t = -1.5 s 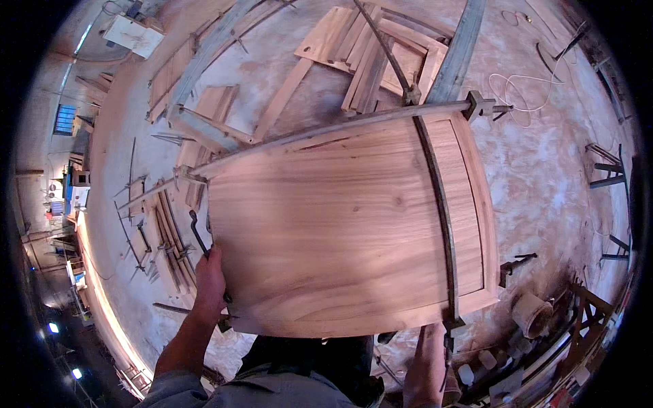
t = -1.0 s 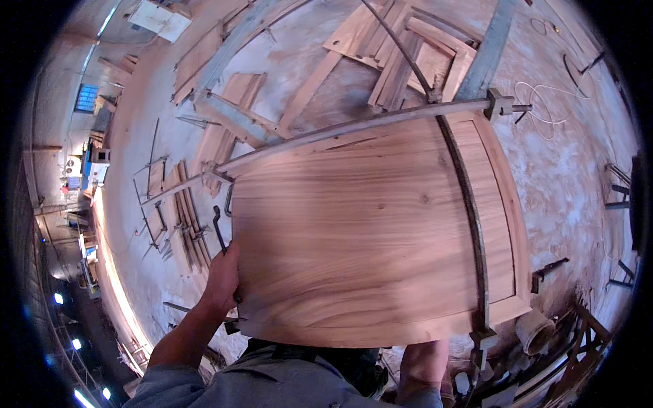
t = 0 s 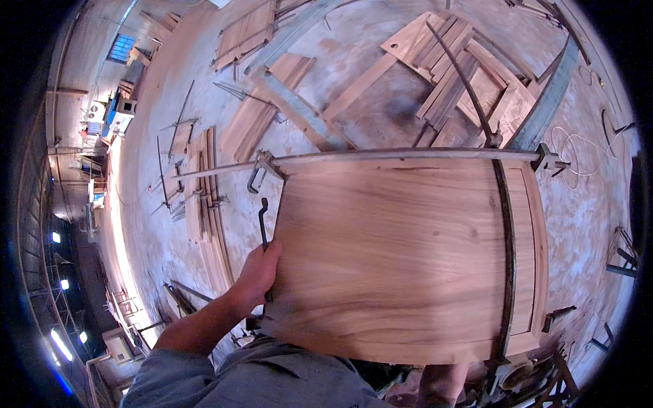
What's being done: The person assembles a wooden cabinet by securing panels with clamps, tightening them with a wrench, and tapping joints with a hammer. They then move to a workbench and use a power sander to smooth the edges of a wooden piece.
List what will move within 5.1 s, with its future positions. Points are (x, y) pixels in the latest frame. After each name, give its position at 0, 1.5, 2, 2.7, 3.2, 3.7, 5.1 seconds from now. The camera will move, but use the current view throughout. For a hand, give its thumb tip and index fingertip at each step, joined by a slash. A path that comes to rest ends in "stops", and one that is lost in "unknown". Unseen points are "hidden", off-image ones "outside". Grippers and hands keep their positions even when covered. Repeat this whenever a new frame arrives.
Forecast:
dark offset ring wrench: (264, 243) (256, 291) (251, 290) (258, 238) (268, 200) (262, 192) (244, 245)
claw hammer with long dark handle: hidden hidden hidden (425, 375) (411, 380) (408, 387) (381, 365)
left hand: (277, 241)/(289, 251) (268, 240)/(284, 244) (265, 241)/(284, 243) (273, 224)/(287, 225) (281, 195)/(291, 197) (276, 190)/(278, 185) (250, 251)/(248, 244)
right hand: (440, 344)/(442, 340) (439, 314)/(440, 310) (436, 315)/(437, 311) (443, 347)/(436, 346) (420, 360)/(416, 363) (414, 371)/(410, 375) (373, 371)/(387, 369)

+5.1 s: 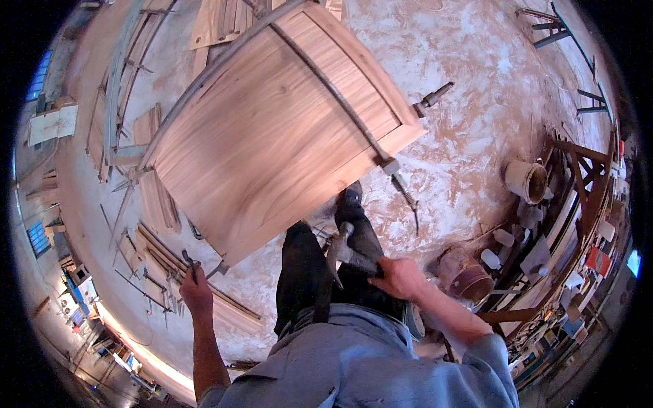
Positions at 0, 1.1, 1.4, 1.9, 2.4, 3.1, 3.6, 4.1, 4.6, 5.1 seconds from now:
dark offset ring wrench: (194, 270) (224, 273) (219, 282) (219, 284) (217, 284) (217, 285) (213, 283) (218, 283) (214, 266) (213, 265)
claw hammer with long dark handle: (375, 271) (324, 240) (320, 243) (312, 241) (317, 237) (299, 248) (319, 227) (308, 236) (369, 272) (381, 273)
left hand: (201, 271)/(197, 267) (222, 272)/(219, 271) (219, 280)/(215, 280) (218, 283)/(216, 281) (218, 284)/(215, 282) (220, 286)/(216, 284) (219, 286)/(214, 283) (219, 283)/(217, 279) (214, 267)/(213, 263) (209, 271)/(209, 260)
right hand: (372, 282)/(385, 270) (297, 227)/(311, 220) (290, 225)/(304, 217) (282, 232)/(293, 222) (283, 230)/(294, 219) (272, 238)/(277, 226) (285, 224)/(294, 216) (293, 226)/(306, 222) (356, 269)/(368, 268) (367, 268)/(379, 269)

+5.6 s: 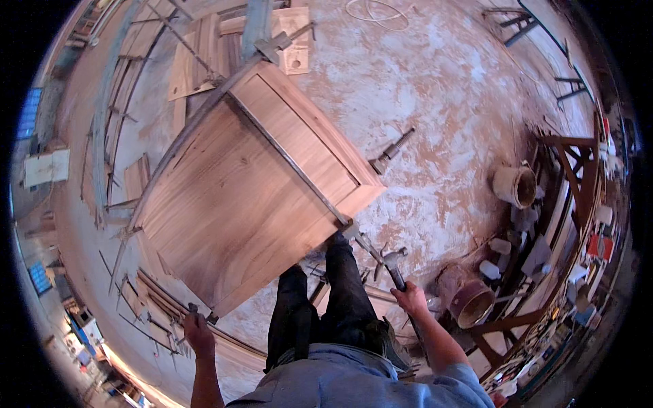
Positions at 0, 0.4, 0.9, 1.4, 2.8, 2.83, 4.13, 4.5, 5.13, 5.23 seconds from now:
dark offset ring wrench: (196, 316) (207, 308) (218, 319) (277, 340) (252, 337) (249, 334) (212, 233) (241, 214) (193, 312) (200, 315)
claw hammer with long dark handle: (406, 296) (424, 300) (438, 279) (441, 284) (428, 294) (426, 295) (403, 301) (398, 319) (354, 304) (335, 291)
left hand: (199, 316)/(197, 310) (211, 313)/(201, 304) (215, 327)/(209, 323) (268, 346)/(265, 341) (240, 346)/(235, 340) (235, 343)/(229, 336) (194, 316)/(180, 303) (215, 255)/(208, 237) (185, 321)/(183, 311) (195, 326)/(194, 317)
right hand: (393, 292)/(402, 291) (407, 286)/(416, 289) (423, 272)/(432, 276) (426, 281)/(434, 283) (403, 284)/(416, 286) (400, 284)/(413, 286) (386, 292)/(399, 295) (383, 303)/(395, 306) (339, 301)/(347, 296) (320, 281)/(331, 274)

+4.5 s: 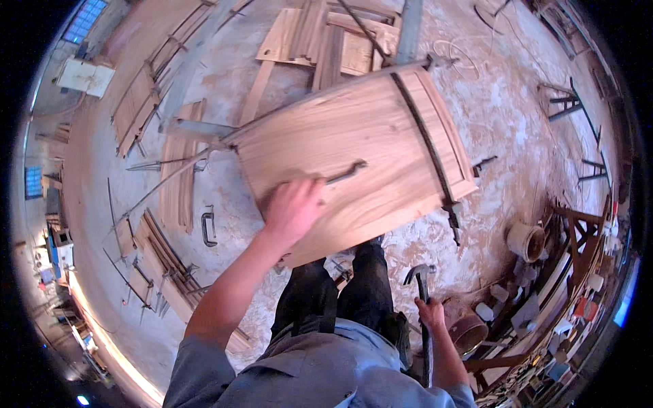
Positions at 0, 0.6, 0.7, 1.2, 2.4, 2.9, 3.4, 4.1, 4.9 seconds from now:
dark offset ring wrench: (332, 180) (219, 267) (226, 272) (228, 272) (256, 266) (255, 263) (263, 267) (256, 274) (254, 278)
claw hammer with long dark handle: (425, 318) (417, 284) (410, 265) (416, 272) (348, 277) (357, 279) (349, 277) (356, 256) (363, 256)
left hand: (311, 204)/(313, 184) (217, 272)/(218, 260) (225, 280)/(227, 271) (220, 273)/(223, 260) (254, 271)/(262, 260) (256, 270)/(261, 259) (263, 272)/(268, 258) (252, 279)/(255, 269) (254, 285)/(255, 276)
right hand: (417, 301)/(424, 307) (407, 277)/(410, 277) (405, 253)/(408, 252) (402, 264)/(408, 263) (322, 259)/(335, 254) (336, 261)/(350, 260) (328, 261)/(342, 259) (338, 239)/(349, 235) (338, 242)/(348, 237)

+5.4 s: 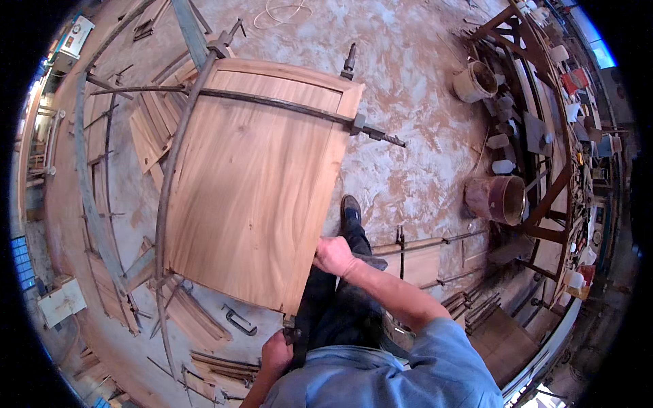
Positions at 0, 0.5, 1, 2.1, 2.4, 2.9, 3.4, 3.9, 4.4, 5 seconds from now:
dark offset ring wrench: (291, 336) (288, 336) (291, 330) (280, 343) (268, 357) (255, 163) (252, 172) stops
claw hammer with long dark handle: (332, 255) (334, 260) (409, 269) (257, 204) (275, 207) stops
long steel bar clamp with screw: (349, 64) (349, 64) (349, 64) (349, 64) (349, 64) (351, 82) (350, 77) (347, 75) (348, 71) (347, 66)
left hand: (291, 340)/(286, 335) (289, 339)/(285, 332) (288, 338)/(282, 331) (281, 352)/(274, 340) (273, 358)/(265, 352) (259, 169)/(245, 170) (322, 200)/(327, 188) (310, 190)/(308, 186) (310, 184)/(304, 182) (307, 184)/(302, 181)
right hand: (308, 256)/(310, 246) (308, 260)/(310, 249) (380, 272)/(389, 260) (322, 225)/(310, 215) (393, 80)/(393, 102) (364, 53)/(346, 68) (352, 59)/(348, 67) (333, 64)/(344, 59) (325, 65)/(336, 68) (325, 35)/(329, 54)

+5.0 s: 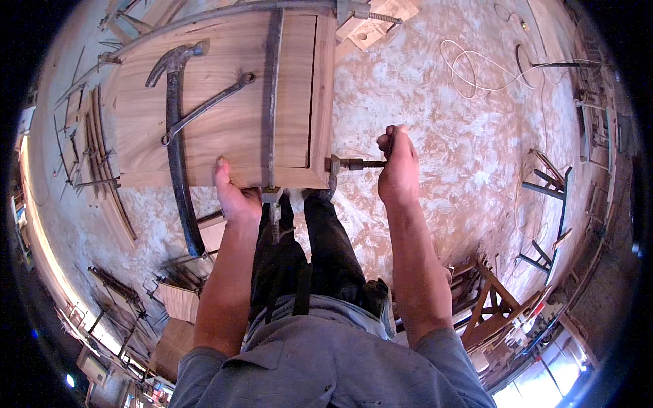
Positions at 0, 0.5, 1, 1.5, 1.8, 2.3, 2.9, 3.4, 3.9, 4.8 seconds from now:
right hand: (403, 127)/(382, 135) (393, 143)/(386, 156) (378, 177)/(376, 156) (382, 175)/(377, 171) (380, 170)/(375, 169) (384, 155)/(380, 150) (383, 167)/(379, 168) (389, 188)/(379, 184) (386, 164)/(385, 169) (384, 169)/(377, 188)

